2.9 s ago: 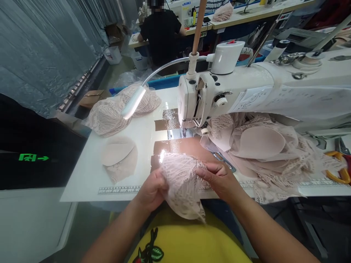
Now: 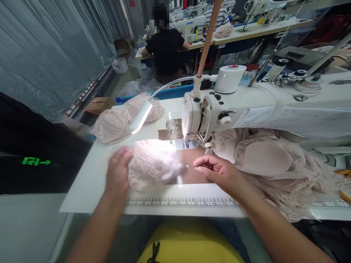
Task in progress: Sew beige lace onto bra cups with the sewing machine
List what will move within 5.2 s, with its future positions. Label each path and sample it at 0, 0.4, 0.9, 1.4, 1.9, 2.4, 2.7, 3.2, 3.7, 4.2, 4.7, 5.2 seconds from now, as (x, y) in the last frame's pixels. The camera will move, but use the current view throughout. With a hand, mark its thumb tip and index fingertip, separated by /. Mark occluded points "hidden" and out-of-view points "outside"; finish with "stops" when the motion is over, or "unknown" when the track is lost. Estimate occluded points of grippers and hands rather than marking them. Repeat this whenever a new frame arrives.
beige bra cup with lace: (152, 165) (168, 155) (171, 159) (172, 150) (170, 148) (166, 153) (177, 181) (180, 176) (174, 167) (170, 163) stops
left hand: (138, 152)/(139, 156) (187, 158)/(187, 163) (190, 159)/(190, 161) (188, 155)/(190, 150) (187, 154)/(187, 146) (182, 156)/(181, 151) (185, 173)/(190, 169) (188, 166)/(189, 152) (179, 161)/(188, 148) (180, 164)/(179, 168) (177, 165)/(178, 167) (179, 167)/(182, 168)
right hand: (197, 168)/(195, 167) (200, 159)/(193, 162) (197, 160)/(191, 160) (198, 157)/(190, 154) (199, 158)/(189, 152) (198, 157)/(188, 152) (196, 159)/(189, 159) (198, 159)/(190, 156) (197, 157)/(188, 155) (201, 157)/(192, 157) (193, 163)/(187, 163) (201, 177)/(191, 173)

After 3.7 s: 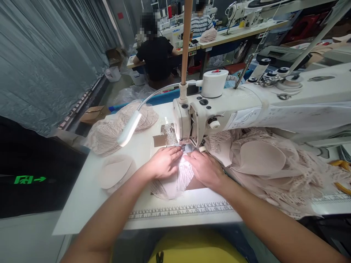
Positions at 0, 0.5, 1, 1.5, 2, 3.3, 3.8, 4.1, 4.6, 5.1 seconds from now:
beige bra cup with lace: (171, 174) (167, 170) (164, 171) (164, 171) (165, 170) (163, 170) (163, 169) (163, 169) (163, 165) (162, 151)
left hand: (176, 167)/(183, 153) (177, 170)/(176, 174) (173, 171)/(174, 174) (176, 174)/(179, 174) (178, 177)/(186, 173) (176, 173)/(185, 165) (174, 174)/(184, 166) (176, 170)/(186, 161) (173, 169)/(184, 158) (175, 157)/(182, 149)
right hand: (193, 161)/(185, 160) (197, 160)/(188, 161) (190, 168)/(184, 168) (199, 182)/(189, 179) (199, 182)/(189, 180) (200, 176)/(190, 173) (200, 176)/(191, 174) (198, 174)/(190, 172) (197, 171)/(190, 170) (196, 162)/(186, 158)

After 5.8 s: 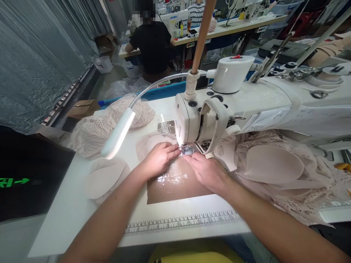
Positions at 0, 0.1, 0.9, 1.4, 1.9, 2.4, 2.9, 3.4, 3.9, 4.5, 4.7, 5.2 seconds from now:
beige bra cup with lace: (158, 148) (157, 149) (170, 179) (169, 179) (169, 174) (167, 166) (165, 160) (164, 160) stops
left hand: (174, 157)/(183, 152) (174, 157)/(183, 151) (181, 167)/(182, 159) (181, 170)/(185, 159) (178, 168)/(186, 157) (177, 166)/(185, 158) (179, 164)/(185, 157) (180, 168)/(183, 157) (180, 170)/(185, 163) (177, 166)/(174, 170) (175, 162)/(171, 168) (174, 162)/(171, 169)
right hand: (194, 162)/(184, 156) (194, 162)/(184, 156) (194, 161)/(186, 157) (193, 164)/(184, 160) (192, 163)/(184, 159) (190, 162)/(184, 157) (192, 163)/(183, 160) (192, 162)/(184, 157) (192, 166)/(183, 163) (190, 170)/(182, 170) stops

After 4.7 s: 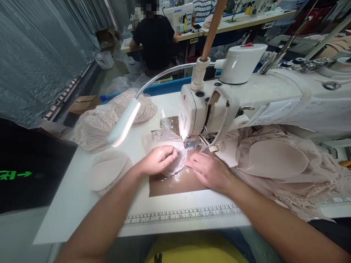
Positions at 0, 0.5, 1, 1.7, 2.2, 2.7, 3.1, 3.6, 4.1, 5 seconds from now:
beige bra cup with lace: (166, 153) (166, 152) (165, 152) (166, 152) (165, 151) (164, 151) (163, 150) (163, 150) (162, 148) (158, 144)
left hand: (177, 156)/(174, 162) (177, 157)/(173, 163) (182, 168)/(186, 162) (183, 161)/(188, 156) (183, 164)/(187, 153) (182, 164)/(186, 157) (183, 164)/(187, 155) (183, 164)/(187, 160) (184, 162)/(187, 157) (177, 152)/(181, 146)
right hand: (193, 164)/(184, 165) (193, 165)/(183, 164) (194, 164)/(185, 164) (194, 161)/(187, 162) (195, 157)/(187, 154) stops

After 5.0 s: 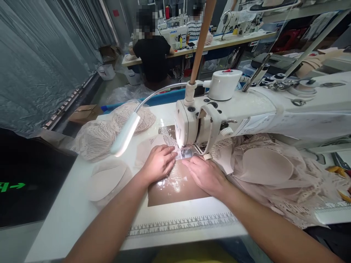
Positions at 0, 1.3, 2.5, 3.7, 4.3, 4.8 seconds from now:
beige bra cup with lace: (157, 152) (144, 153) (138, 156) (144, 151) stops
beige bra cup with lace: (110, 182) (105, 201) (180, 196) (175, 187) (170, 178) (168, 178)
left hand: (175, 160)/(179, 154) (102, 183)/(100, 179) (164, 164)/(168, 157) (180, 175)/(183, 158) (182, 173)/(186, 168) (182, 172)/(184, 165)
right hand: (192, 166)/(183, 162) (193, 167)/(184, 166) (187, 183)/(188, 188) (187, 169)/(186, 165) (195, 166)/(184, 164) (193, 166)/(184, 166)

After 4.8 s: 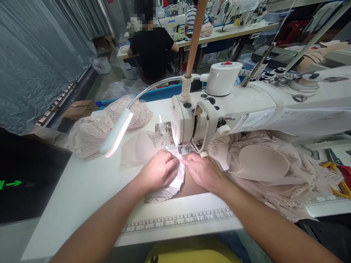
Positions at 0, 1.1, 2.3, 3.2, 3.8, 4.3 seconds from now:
beige bra cup with lace: (165, 175) (163, 169) (162, 157) stops
left hand: (178, 169)/(181, 162) (177, 166)/(184, 157) (174, 169)/(170, 169) (175, 169)/(181, 162) (177, 169)/(181, 158) (173, 171)/(179, 164)

